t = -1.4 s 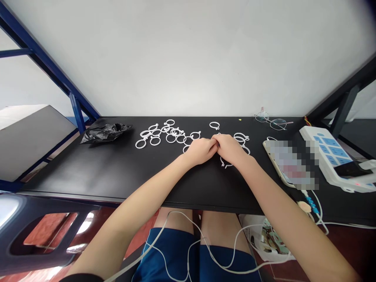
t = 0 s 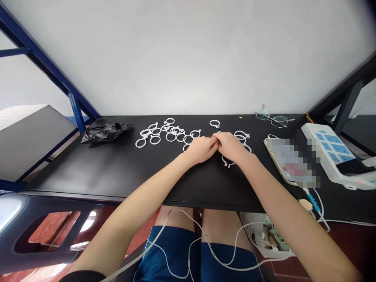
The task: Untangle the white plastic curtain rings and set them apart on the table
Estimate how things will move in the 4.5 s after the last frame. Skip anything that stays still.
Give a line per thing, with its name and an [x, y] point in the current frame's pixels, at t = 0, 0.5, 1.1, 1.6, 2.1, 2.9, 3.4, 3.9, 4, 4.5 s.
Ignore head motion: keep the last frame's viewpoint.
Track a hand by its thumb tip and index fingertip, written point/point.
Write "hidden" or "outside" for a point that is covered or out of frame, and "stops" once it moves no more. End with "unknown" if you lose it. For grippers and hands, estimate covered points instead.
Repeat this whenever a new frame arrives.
white plastic curtain ring: [219, 132] hidden hidden [219, 131] [220, 133] [213, 130] [208, 129] [216, 125] stops
left hand: [216, 143]/[214, 148] [216, 142]/[214, 146] [216, 142]/[214, 147] [216, 142]/[214, 148] [217, 144]/[214, 150] [215, 141]/[213, 146] [216, 135]/[214, 141] [218, 136]/[219, 136] stops
right hand: [220, 143]/[214, 145] [219, 141]/[211, 143] [218, 141]/[211, 143] [219, 143]/[213, 144] [221, 146]/[214, 146] [217, 141]/[210, 141] [215, 134]/[209, 131] [218, 127]/[214, 129] [217, 126]/[214, 129] [216, 125]/[213, 132]

